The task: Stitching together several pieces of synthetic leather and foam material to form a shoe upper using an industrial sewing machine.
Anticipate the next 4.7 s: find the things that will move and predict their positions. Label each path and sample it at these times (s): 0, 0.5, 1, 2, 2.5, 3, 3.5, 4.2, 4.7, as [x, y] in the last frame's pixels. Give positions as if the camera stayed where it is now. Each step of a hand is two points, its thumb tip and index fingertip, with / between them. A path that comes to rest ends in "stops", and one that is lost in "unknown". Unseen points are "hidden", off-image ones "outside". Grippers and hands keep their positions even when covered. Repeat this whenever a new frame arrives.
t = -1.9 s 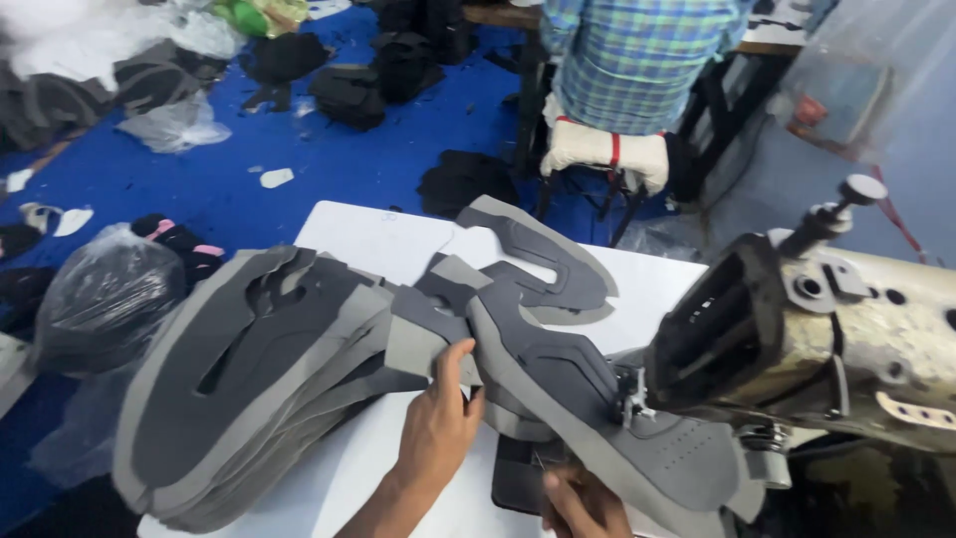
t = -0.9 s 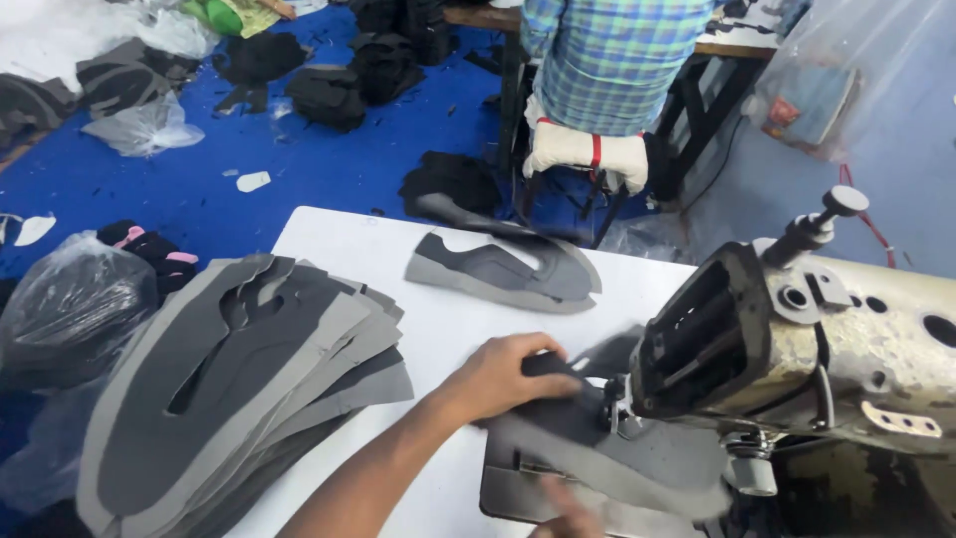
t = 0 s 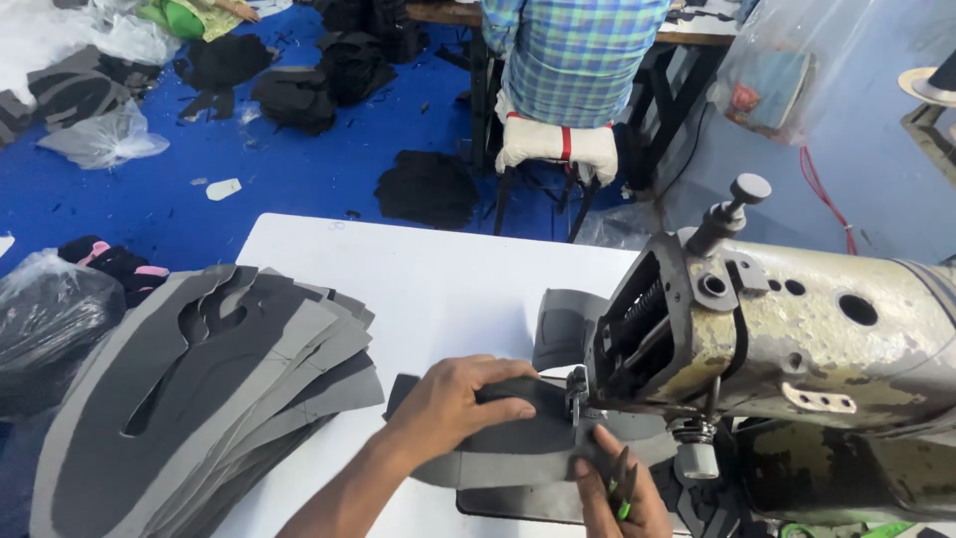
green thread snips: [623, 486] [615, 496] [643, 526] [686, 494] [663, 487] [657, 486] [661, 439] [676, 505] [717, 533]
grey and black shoe upper: [541, 433] [542, 435] [546, 446] [581, 412] [585, 429] [575, 417] [568, 409] [556, 382] [546, 378]
left hand: [531, 414]/[533, 382] [541, 409]/[544, 374] [526, 429]/[532, 386] [556, 475]/[544, 419] [558, 432]/[566, 375] [557, 476]/[537, 421] [559, 439]/[548, 382] [560, 365]/[566, 345] [541, 388]/[533, 385]
right hand: [581, 465]/[598, 437] [577, 472]/[592, 447] [604, 490]/[633, 460] [636, 482]/[657, 437] [621, 476]/[628, 441] [615, 472]/[620, 442] [623, 420]/[624, 421] [629, 473]/[630, 463] [697, 516]/[710, 502]

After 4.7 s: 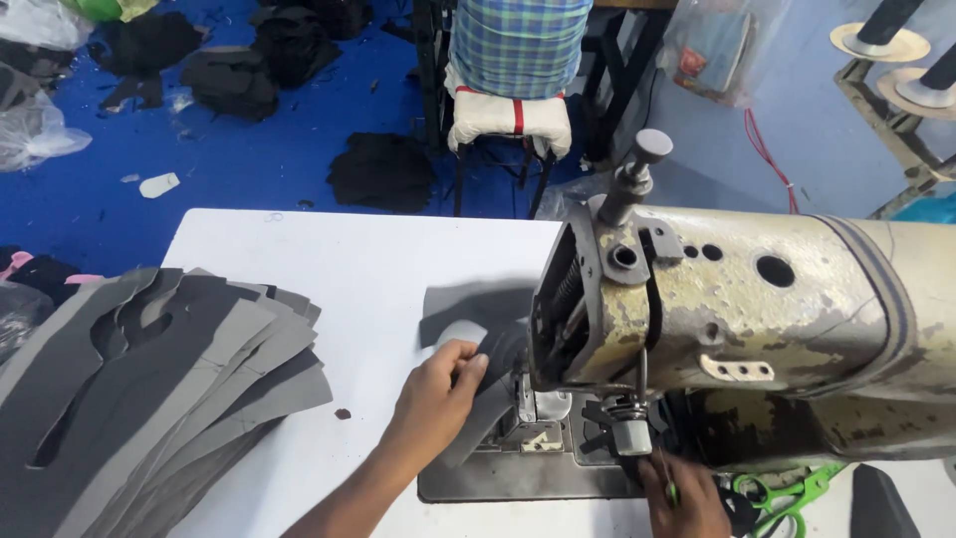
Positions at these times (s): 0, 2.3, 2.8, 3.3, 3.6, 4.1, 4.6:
green thread snips: [668, 484] hidden outside outside outside outside outside
grey and black shoe upper: [485, 351] [466, 369] stops
grey and black shoe upper: hidden [579, 498] [567, 497] [567, 495] [555, 510] [531, 522] [540, 520]
left hand: [482, 362]/[476, 360] outside/[548, 521] outside outside outside outside/[496, 533] outside/[498, 529]

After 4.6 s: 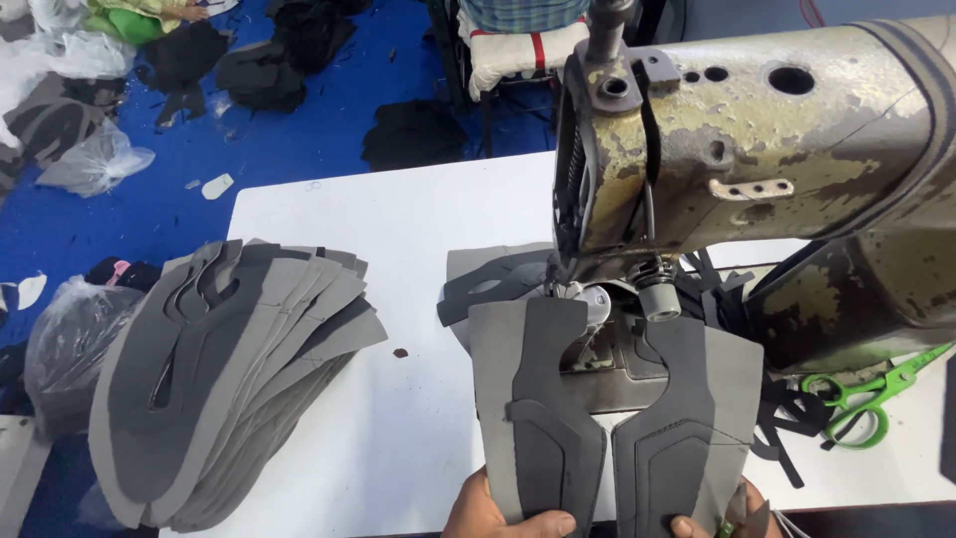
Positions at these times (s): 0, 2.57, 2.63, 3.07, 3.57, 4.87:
green thread snips: [742, 519] [649, 458] [649, 459] [645, 458] [664, 454] hidden
grey and black shoe upper: [600, 445] [562, 421] [562, 422] [558, 427] [568, 419] [604, 373]
right hand: [677, 510]/[694, 458] [588, 461]/[598, 416] [588, 463]/[598, 417] [589, 463]/[595, 419] [606, 455]/[611, 423] unknown

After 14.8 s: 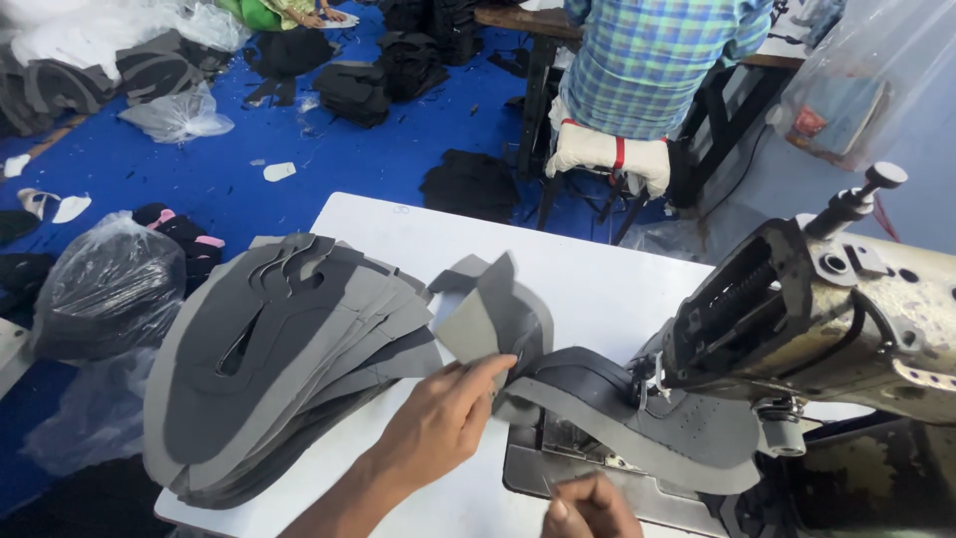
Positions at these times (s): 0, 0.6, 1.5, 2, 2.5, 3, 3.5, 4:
green thread snips: [550, 490] [501, 441] [504, 459] [518, 488] [592, 478] [669, 467] [699, 504] [728, 518]
grey and black shoe upper: [490, 317] [474, 332] [473, 335] [458, 309] hidden hidden hidden hidden
grey and black shoe upper: [627, 411] [627, 411] [627, 411] [627, 411] [606, 418] [602, 420] [618, 425] [623, 418]
left hand: [485, 396]/[507, 358] [483, 414]/[489, 373] [482, 423]/[481, 378] [476, 363]/[494, 327] [579, 392]/[558, 370] [581, 393]/[563, 367] [577, 440]/[577, 396] [591, 498]/[584, 437]
right hand: [554, 498]/[561, 498] [507, 448]/[510, 459] [509, 434]/[501, 452] [524, 484]/[508, 488] unknown

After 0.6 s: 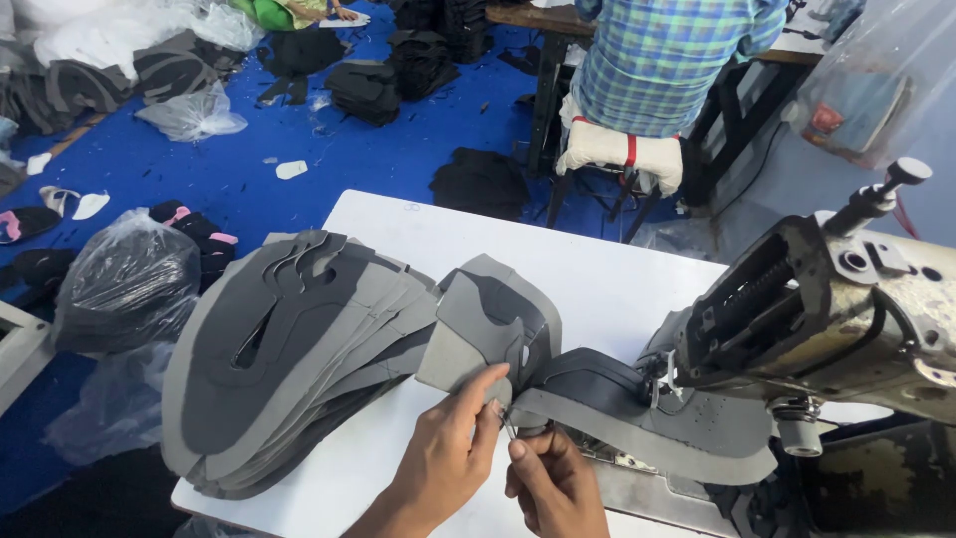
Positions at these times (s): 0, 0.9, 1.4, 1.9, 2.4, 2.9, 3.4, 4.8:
green thread snips: [512, 438] [515, 456] [528, 485] [604, 476] [682, 466] [712, 505] [743, 519] [720, 468]
grey and black shoe upper: [485, 329] [485, 332] [469, 306] hidden hidden hidden hidden hidden
grey and black shoe upper: [635, 411] [635, 411] [635, 411] [620, 416] [615, 418] [631, 423] [635, 417] [642, 408]
left hand: [494, 411]/[500, 369] [494, 419]/[492, 375] [487, 360]/[506, 324] [591, 390]/[570, 367] [593, 391]/[575, 364] [589, 438]/[589, 394] [602, 496]/[596, 435] [616, 454]/[597, 402]
right hand: [518, 445]/[521, 456] [520, 431]/[512, 449] [535, 481]/[518, 485] unknown

